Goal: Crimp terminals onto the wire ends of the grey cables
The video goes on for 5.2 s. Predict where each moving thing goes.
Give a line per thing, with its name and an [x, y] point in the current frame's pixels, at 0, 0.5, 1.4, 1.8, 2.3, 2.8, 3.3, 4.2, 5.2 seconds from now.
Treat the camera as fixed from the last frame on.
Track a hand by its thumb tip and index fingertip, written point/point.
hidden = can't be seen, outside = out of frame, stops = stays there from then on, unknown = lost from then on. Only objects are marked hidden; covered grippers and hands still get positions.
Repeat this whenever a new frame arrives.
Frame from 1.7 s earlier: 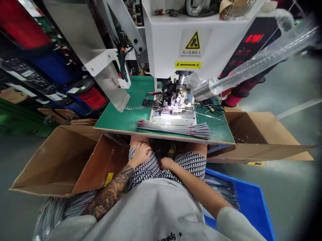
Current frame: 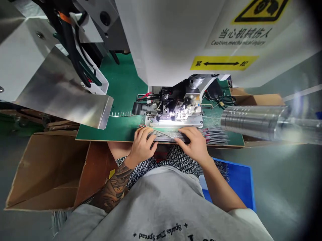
large bundle of grey cables: [179, 135] [178, 136] [179, 137] [179, 138] [178, 138] [176, 138] stops
left hand: [156, 142]/[155, 138] [168, 140]/[168, 137] [167, 142]/[166, 143] [165, 144]/[165, 145] [171, 145]/[175, 133] [175, 143]/[173, 134] [173, 143]/[173, 136] stops
right hand: [177, 138]/[178, 131] [179, 133]/[178, 129] [175, 134]/[175, 128] [175, 132]/[174, 131] [176, 131]/[178, 131] [177, 137]/[175, 135] [173, 141]/[175, 135] [172, 144]/[175, 137] [172, 145]/[175, 135]

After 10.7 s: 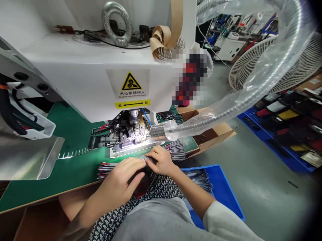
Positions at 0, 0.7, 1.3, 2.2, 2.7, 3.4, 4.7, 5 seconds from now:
large bundle of grey cables: [143, 161] [143, 160] [144, 161] [144, 161] [147, 156] [152, 155] [145, 159] [148, 158]
left hand: [142, 170]/[146, 161] [140, 163]/[143, 156] [140, 163]/[143, 155] [141, 163]/[143, 156] [152, 159]/[148, 153] [163, 158]/[154, 152] [117, 160]/[116, 163] [123, 163]/[124, 163]
right hand: [146, 160]/[146, 156] [142, 167]/[143, 156] [142, 166]/[144, 154] [148, 163]/[150, 150] [172, 159]/[169, 145] [176, 153]/[176, 143] [148, 160]/[144, 154] [149, 160]/[143, 154]

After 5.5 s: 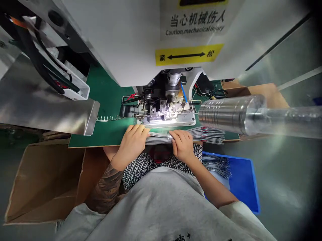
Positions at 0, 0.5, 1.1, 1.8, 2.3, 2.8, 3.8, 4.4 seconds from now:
small bunch of grey cables: hidden [147, 135] [151, 132] [159, 132] [157, 132] [155, 132] [159, 131] [159, 129]
left hand: [149, 134]/[148, 132] [155, 135]/[148, 127] [161, 130]/[159, 129] [169, 132]/[170, 134] [167, 132]/[167, 132] [165, 131]/[162, 132] [167, 127]/[169, 129] [167, 125]/[167, 131]
right hand: [173, 140]/[170, 132] [173, 140]/[170, 132] [174, 139]/[170, 132] [168, 124]/[169, 125] [167, 123]/[168, 125] [166, 126]/[166, 129] [170, 120]/[168, 125] [169, 117]/[173, 130]

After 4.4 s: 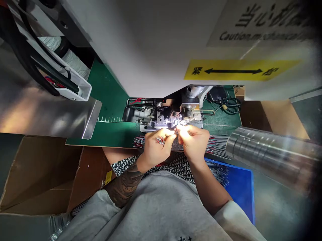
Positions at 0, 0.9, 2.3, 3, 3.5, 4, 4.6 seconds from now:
left hand: [174, 134]/[173, 141] [174, 135]/[173, 139] [174, 135]/[174, 137] stops

